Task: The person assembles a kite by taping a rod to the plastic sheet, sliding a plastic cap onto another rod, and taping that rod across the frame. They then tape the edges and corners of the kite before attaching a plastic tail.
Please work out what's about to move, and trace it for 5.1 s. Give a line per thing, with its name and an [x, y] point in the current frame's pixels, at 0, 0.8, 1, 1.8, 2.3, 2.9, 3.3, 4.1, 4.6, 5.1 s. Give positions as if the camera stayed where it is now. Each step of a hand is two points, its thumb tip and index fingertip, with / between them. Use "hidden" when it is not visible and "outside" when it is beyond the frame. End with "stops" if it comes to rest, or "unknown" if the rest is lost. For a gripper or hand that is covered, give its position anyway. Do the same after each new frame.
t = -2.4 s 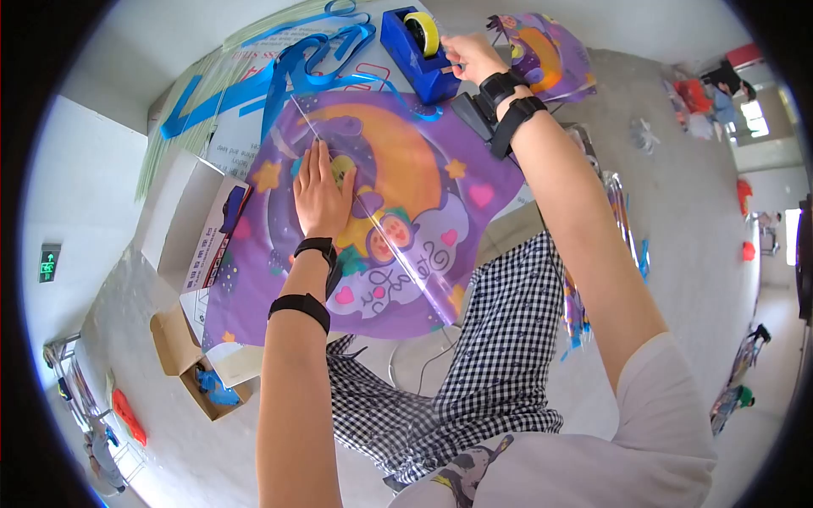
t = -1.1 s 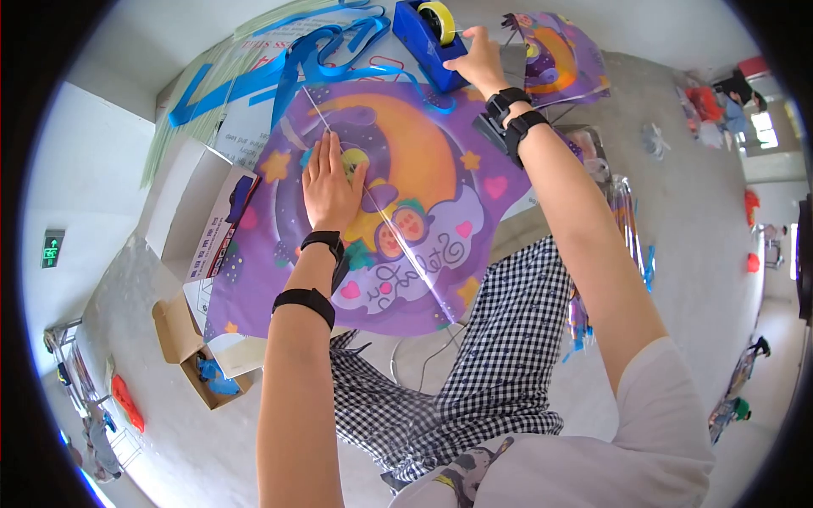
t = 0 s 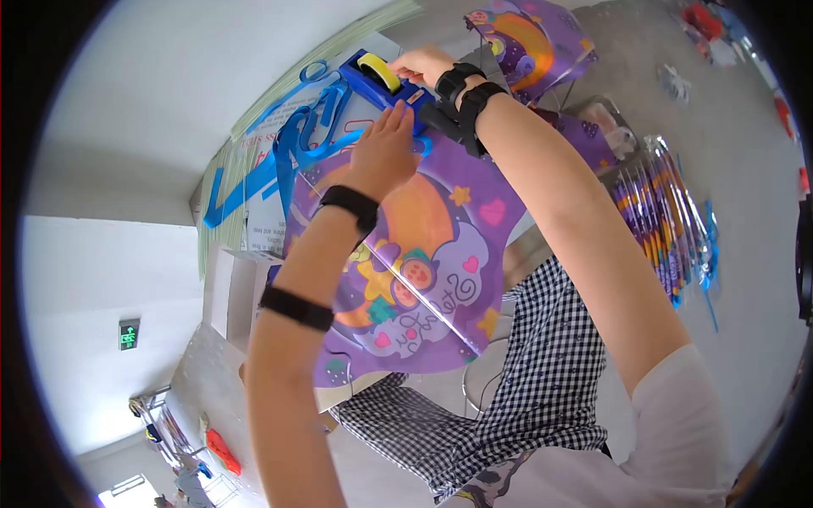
strip of clear tape: hidden [401, 85] [418, 88] [531, 208] [522, 207] [360, 284] [360, 292] [382, 252] [392, 253] [386, 254]
left hand: [414, 153]/[404, 115] [416, 149]/[405, 103] [415, 147]/[403, 104] [417, 140]/[398, 119] [419, 106]/[418, 113] [150, 160]/[166, 125] [194, 205]/[201, 186] [287, 174]/[284, 172] stops
right hand: [380, 66]/[388, 71] [386, 72]/[400, 82] [417, 82]/[445, 96] [627, 328]/[631, 336] [610, 322]/[612, 329] [513, 390]/[512, 386] [480, 386]/[477, 377] [458, 318]/[459, 325] [464, 310]/[465, 314] [463, 311]/[464, 313]

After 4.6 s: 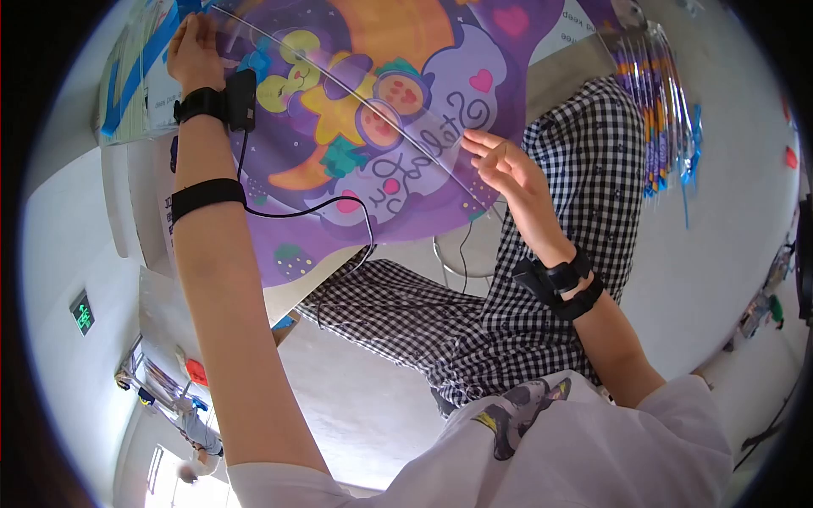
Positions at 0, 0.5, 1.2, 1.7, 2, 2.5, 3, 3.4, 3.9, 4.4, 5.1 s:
strip of clear tape: [353, 79] [343, 81] [326, 68] [329, 71] [341, 74] [341, 78] [339, 77] [338, 74] [337, 74] [325, 67] [309, 56]
left hand: [191, 22]/[192, 18] [188, 16]/[186, 15] [192, 1]/outside [200, 8]/[198, 9] [205, 3]/[202, 5] outside/[203, 1] outside outside/[204, 1] [199, 1]/[200, 6] [206, 2]/[203, 6] [206, 2]/[206, 5]
right hand: [483, 167]/[484, 172] [483, 169]/[483, 172] [478, 195]/[478, 188] [454, 186]/[470, 173] [458, 173]/[472, 169] [454, 166]/[466, 160] [445, 163]/[462, 154] stops

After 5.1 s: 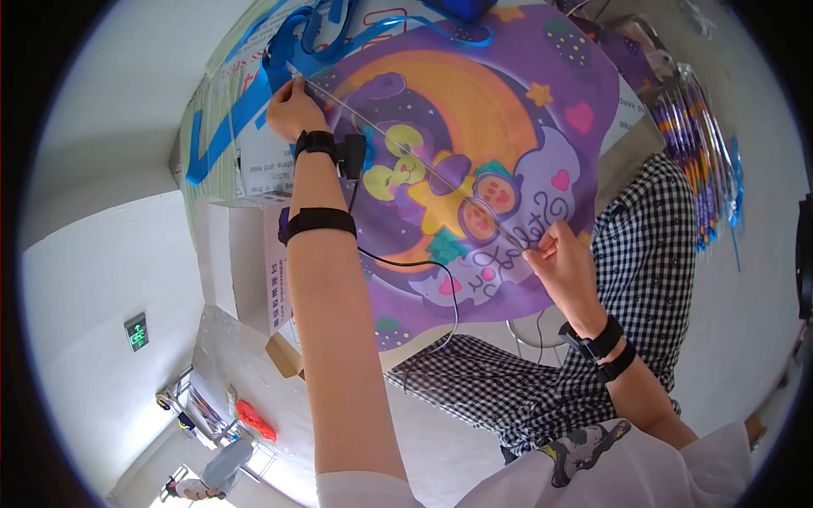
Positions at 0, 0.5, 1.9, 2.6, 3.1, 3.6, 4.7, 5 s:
strip of clear tape: [410, 155] [412, 155] [416, 161] [414, 157] [400, 149] [377, 150] [453, 234] [487, 263]
left hand: [298, 80]/[297, 83] [298, 81]/[298, 84] [298, 79]/[297, 82] [283, 79]/[277, 78] [250, 80]/[249, 79] [265, 92]/[259, 82] [425, 202]/[351, 158] [444, 181]/[369, 122]

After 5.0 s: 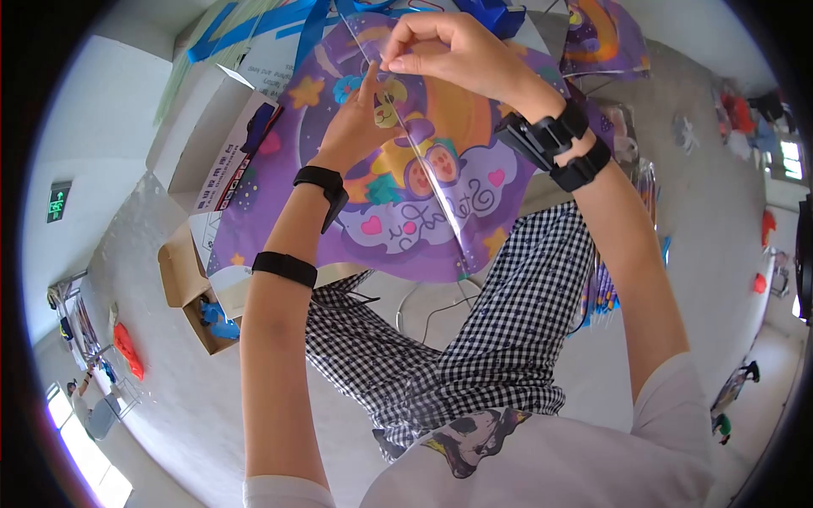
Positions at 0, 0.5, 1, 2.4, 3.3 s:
strip of clear tape: [426, 165] [427, 177] [436, 228] [492, 326] [479, 225]
left hand: [404, 133]/[374, 67] [411, 148]/[371, 79] [407, 154]/[381, 83] [401, 172]/[417, 144] [438, 194]/[428, 146]
right hand: [392, 64]/[392, 61] [395, 95]/[395, 92] [459, 191]/[455, 189] [555, 348]/[551, 348] [436, 64]/[406, 34]

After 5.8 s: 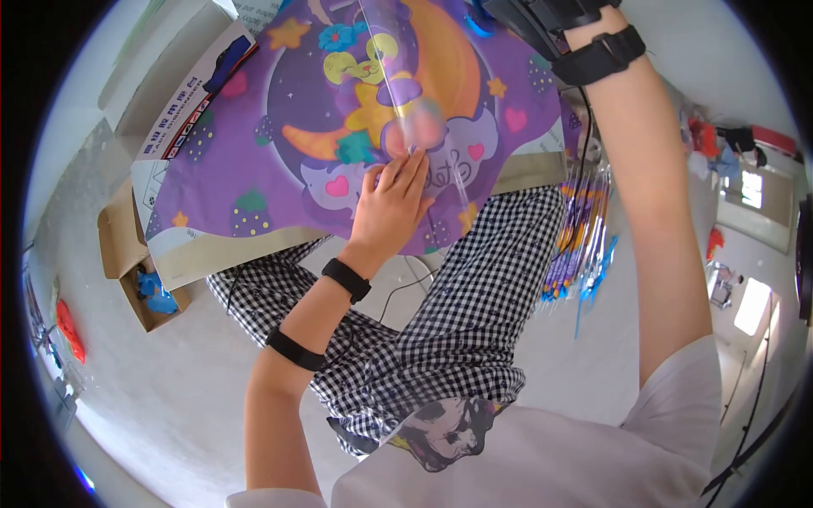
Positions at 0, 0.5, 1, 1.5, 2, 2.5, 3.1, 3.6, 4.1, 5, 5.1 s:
strip of clear tape: hidden hidden hidden [419, 63] [414, 67] [412, 73] [412, 76] [411, 77] [399, 81] [424, 136] [424, 136]

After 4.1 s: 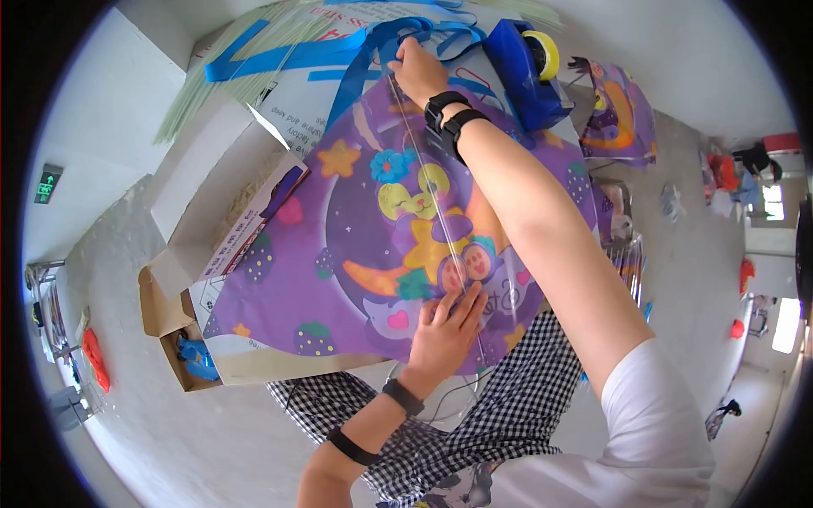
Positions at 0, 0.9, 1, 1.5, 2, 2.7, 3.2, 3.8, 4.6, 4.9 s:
purple cartoon kite sheet: [440, 232] [448, 243] [448, 243] [450, 276] [444, 269] [428, 279] [433, 283] [440, 282] [451, 283] [453, 299]
strip of clear tape: [450, 210] [481, 289] [481, 289] [476, 297] [440, 259] hidden hidden hidden hidden hidden
thin white kite rod: [445, 232] [452, 245] [453, 246] [455, 278] [444, 269] [427, 278] [425, 277] [433, 274] [445, 279] [441, 297]
blue plastic ribbon: [376, 46] [376, 46] [376, 46] [376, 46] [376, 46] [376, 46] [376, 46] [389, 73] [396, 81] [409, 78]
left hand: [476, 327]/[482, 297] [448, 403]/[451, 390] [452, 400]/[457, 386] [471, 321]/[478, 278] [451, 187]/[447, 142] [411, 113]/[386, 116] [414, 129]/[398, 134] [414, 126]/[412, 131] [420, 137]/[425, 143] [419, 154]/[419, 148]
right hand: [389, 65]/[400, 55] [494, 351]/[488, 351] [495, 359]/[490, 358] [495, 377]/[487, 378] [491, 379]/[483, 378] [474, 388]/[468, 384] [570, 232]/[558, 230] [424, 114]/[422, 115] [446, 85]/[445, 85] [466, 84]/[472, 74]

